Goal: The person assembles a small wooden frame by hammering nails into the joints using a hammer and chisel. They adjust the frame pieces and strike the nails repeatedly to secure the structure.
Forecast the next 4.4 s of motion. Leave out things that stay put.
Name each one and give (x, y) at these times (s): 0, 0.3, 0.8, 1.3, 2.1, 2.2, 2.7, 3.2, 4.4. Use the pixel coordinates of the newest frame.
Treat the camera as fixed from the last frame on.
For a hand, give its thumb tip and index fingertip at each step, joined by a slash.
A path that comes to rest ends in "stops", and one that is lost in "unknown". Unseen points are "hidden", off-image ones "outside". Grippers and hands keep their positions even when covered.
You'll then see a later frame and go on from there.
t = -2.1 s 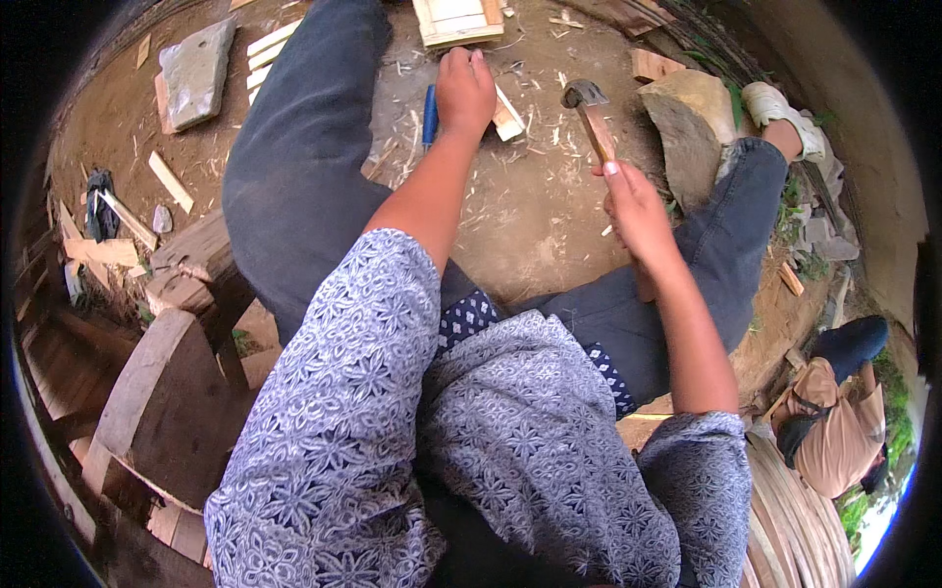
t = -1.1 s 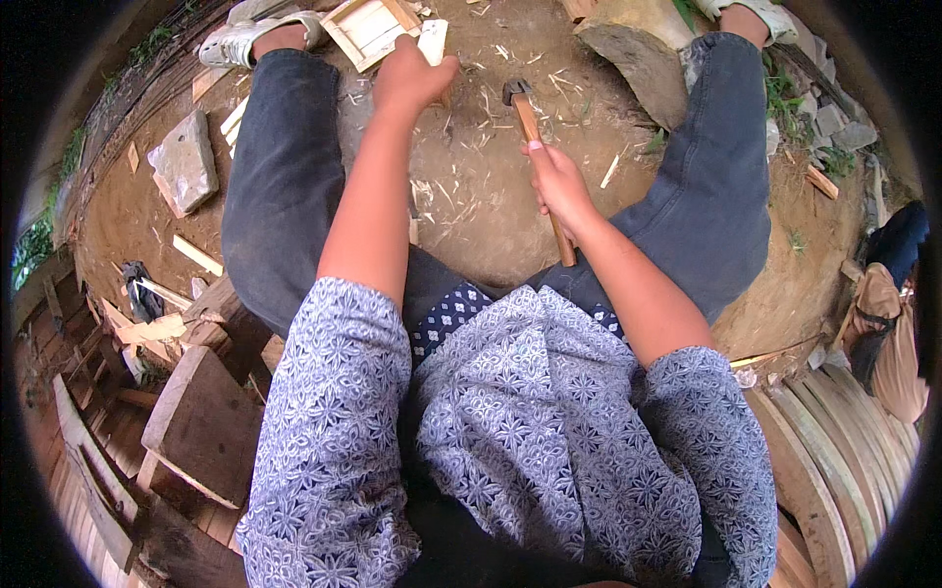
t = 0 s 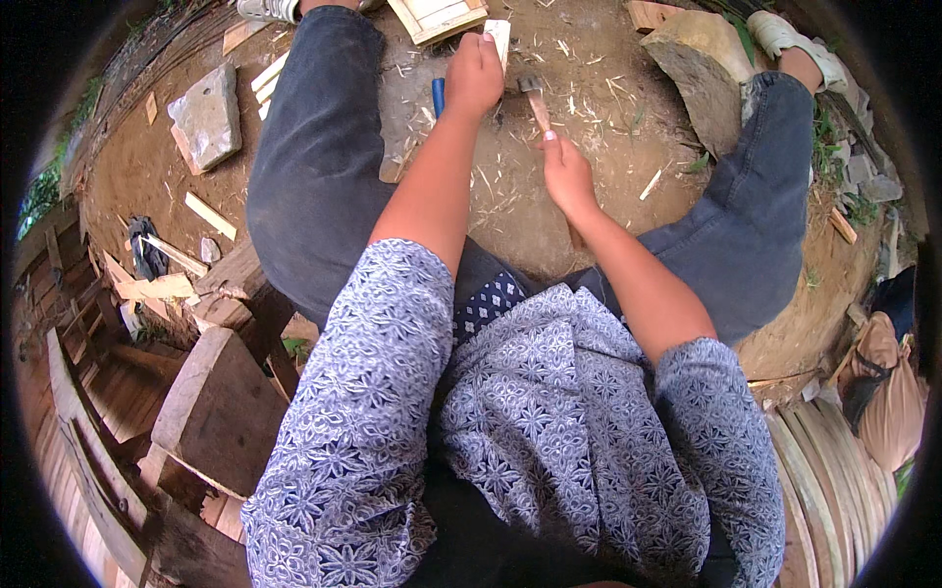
claw hammer with wooden handle: (542, 118) (534, 118) (529, 125) (553, 105) (561, 117) (581, 110) (646, 155) (577, 149) (581, 148)
blue-handled chisel: (439, 100) (439, 100) (439, 100) (439, 100) (439, 100) (439, 100) (439, 100) (448, 117) (486, 89)
small wooden frame with plank panel: (496, 50) (492, 52) (485, 51) (476, 58) (484, 57) (500, 65) (545, 98) stops
left hand: (490, 36)/(484, 45) (489, 36)/(484, 47) (474, 32)/(472, 41) (461, 33)/(463, 41) (453, 33)/(460, 40) (452, 41)/(469, 48) (474, 92)/(458, 84) (445, 120)/(409, 108) (478, 75)/(473, 73)
right hand: (550, 133)/(541, 143) (546, 134)/(540, 140) (538, 143)/(539, 151) (554, 132)/(544, 143) (564, 139)/(552, 150) (585, 123)/(564, 136) (638, 172)/(634, 186) (566, 164)/(563, 169) (567, 159)/(566, 170)

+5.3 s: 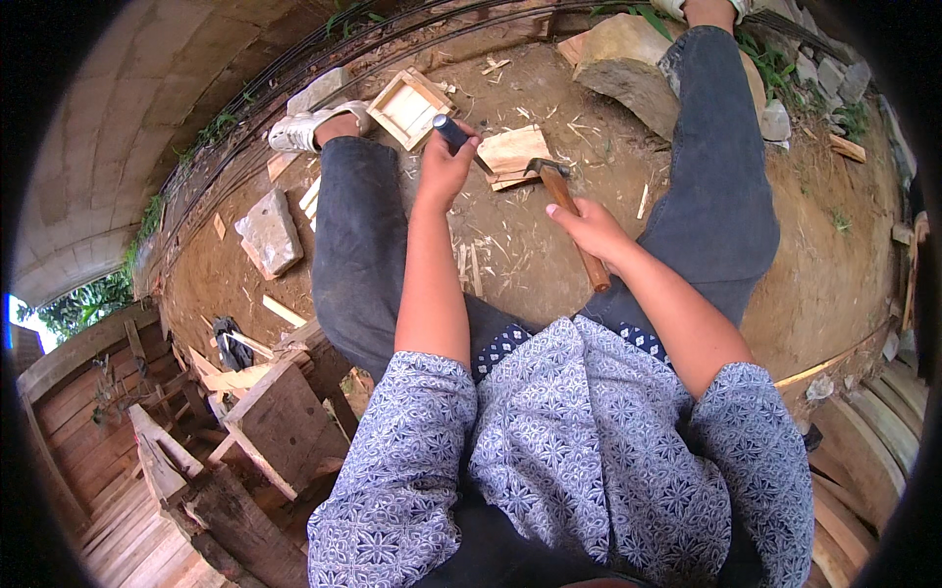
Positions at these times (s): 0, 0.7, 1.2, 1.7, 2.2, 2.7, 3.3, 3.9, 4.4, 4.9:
claw hammer with wooden handle: (561, 196) (559, 197) (564, 191) (512, 144) (512, 158) (549, 119) (550, 175) (542, 181) (560, 181) (517, 138)
blue-handled chisel: (462, 146) (469, 146) (463, 154) (466, 140) (475, 135) (476, 136) (475, 103) (461, 139) (427, 158) (456, 167)
left hand: (478, 140)/(469, 134) (485, 150)/(479, 142) (480, 138)/(478, 148) (487, 126)/(487, 140) (496, 126)/(492, 140) (495, 124)/(493, 139) (486, 90)/(487, 111) (468, 118)/(469, 133) (428, 132)/(430, 144) (462, 140)/(464, 155)
right hand: (548, 211)/(560, 219) (547, 211)/(558, 217) (553, 207)/(562, 208) (539, 190)/(528, 162) (533, 195)/(529, 172) (552, 157)/(548, 151) (556, 198)/(561, 197) (550, 202)/(553, 207) (555, 195)/(553, 204) (522, 163)/(519, 156)

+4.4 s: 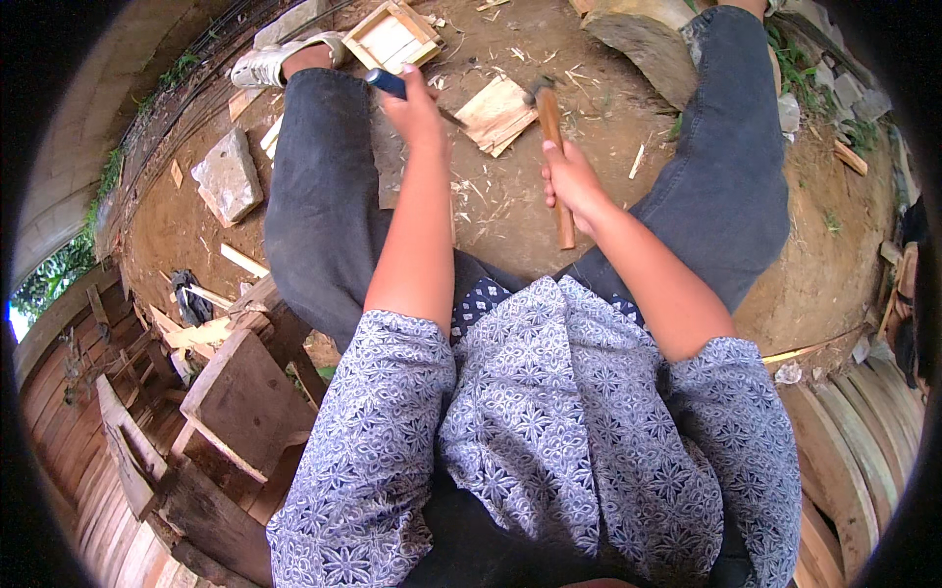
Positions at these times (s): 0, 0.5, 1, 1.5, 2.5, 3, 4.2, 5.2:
claw hammer with wooden handle: (552, 129) (511, 79) (539, 124) (570, 70) (543, 104) (539, 131) (533, 131) (543, 100)
blue-handled chisel: (406, 94) (437, 105) (410, 78) (418, 80) (457, 65) (422, 57) (425, 76) (446, 63)
left hand: (410, 66)/(411, 78) (448, 76)/(448, 93) (430, 58)/(422, 65) (439, 58)/(437, 69) (482, 46)/(471, 58) (449, 39)/(438, 53) (449, 61)/(444, 79) (469, 46)/(469, 71)
right hand: (545, 144)/(541, 153) (514, 107)/(511, 98) (535, 138)/(533, 152) (560, 87)/(556, 94) (537, 120)/(535, 127) (532, 147)/(530, 160) (531, 148)/(525, 161) (537, 119)/(533, 125)

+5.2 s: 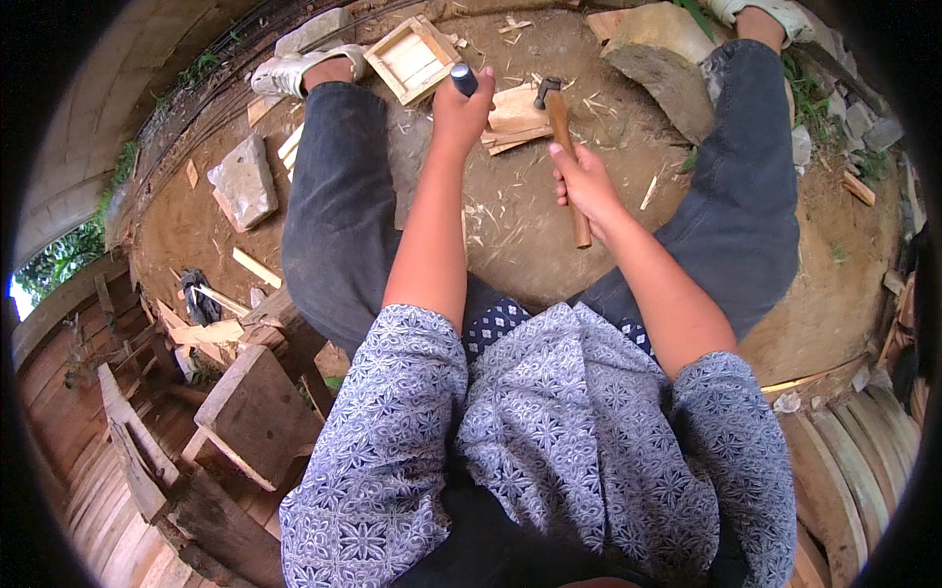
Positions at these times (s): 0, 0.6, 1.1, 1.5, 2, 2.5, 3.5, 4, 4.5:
claw hammer with wooden handle: (561, 129) (574, 28) (532, 86) (537, 77) (577, 122) (550, 165) (550, 156) (613, 133) (605, 131)
blue-handled chisel: (468, 87) (481, 84) (489, 77) (492, 83) (484, 70) (483, 58) (430, 66) (514, 85) (525, 84)
left hand: (492, 71)/(490, 96) (505, 78)/(492, 95) (512, 74)/(503, 89) (514, 77)/(506, 89) (503, 62)/(501, 76) (495, 44)/(496, 62) (460, 45)/(460, 70) (545, 77)/(535, 93) (551, 75)/(539, 95)
right hand: (554, 148)/(550, 153) (592, 103)/(596, 54) (536, 128)/(540, 70) (546, 142)/(553, 89) (576, 156)/(586, 132) (558, 199)/(564, 172) (552, 185)/(558, 166) (600, 151)/(600, 147) (594, 155)/(597, 139)

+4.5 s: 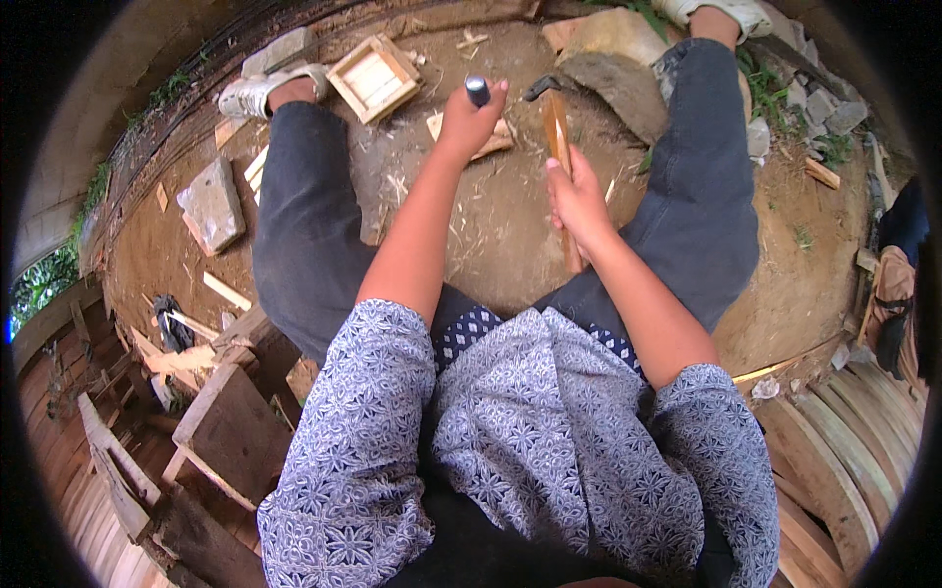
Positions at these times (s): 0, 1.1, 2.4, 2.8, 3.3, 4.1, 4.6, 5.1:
claw hammer with wooden handle: (559, 138) (546, 106) (511, 189) (513, 191) (511, 187) (517, 204) stops
blue-handled chisel: (480, 97) (492, 90) (442, 90) (444, 145) (424, 132) (537, 181) (542, 175) (543, 159)
small wooden frame with plank panel: (487, 135) (487, 135) (487, 135) (487, 135) (487, 135) (467, 141) (481, 156) (467, 152)
left hand: (505, 87)/(494, 107) (516, 85)/(504, 102) (447, 69)/(442, 82) (467, 118)/(456, 138) (429, 102)/(432, 120) (502, 171)/(510, 141) (478, 167)/(453, 152) (464, 155)/(455, 145)
right hand: (549, 162)/(552, 146) (562, 143)/(567, 106) (510, 219)/(515, 200) (509, 212)/(510, 204) (507, 207)/(509, 202) (517, 175)/(522, 157) (527, 170)/(526, 165) (554, 155)/(551, 146)

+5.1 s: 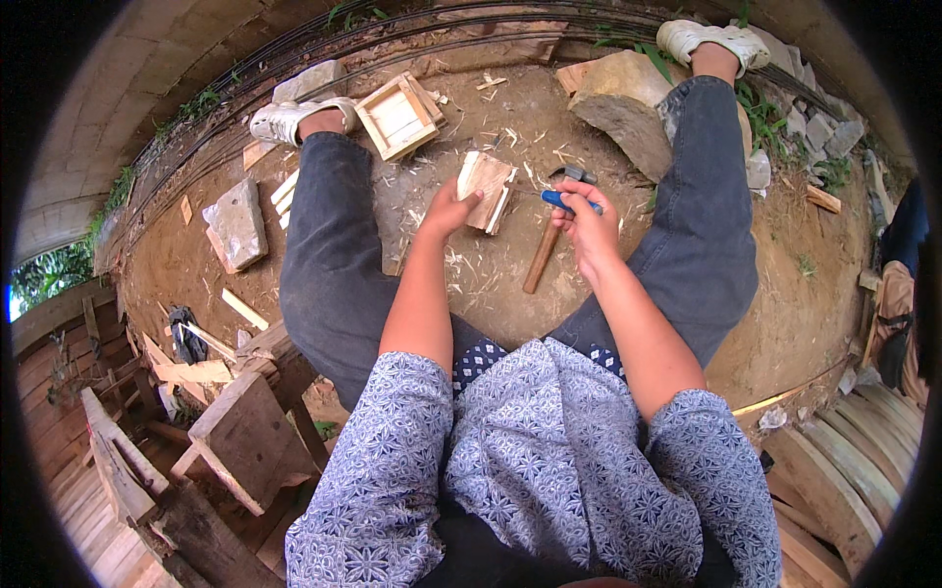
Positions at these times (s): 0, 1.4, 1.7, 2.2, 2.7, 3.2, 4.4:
blue-handled chisel: (555, 198) (539, 202) (526, 206) (487, 173) (536, 190) (518, 190) (498, 254)
left hand: (481, 193)/(473, 184) (471, 192)/(458, 179) (486, 194)/(470, 185) (482, 181)/(471, 182) (462, 171)/(455, 181) (468, 173)/(458, 185) (446, 178)/(455, 191)
right hand: (566, 195)/(563, 186) (556, 193)/(549, 188) (515, 207)/(513, 202) (474, 170)/(482, 176) (548, 169)/(540, 177) (511, 175)/(510, 181) (479, 246)/(484, 240)

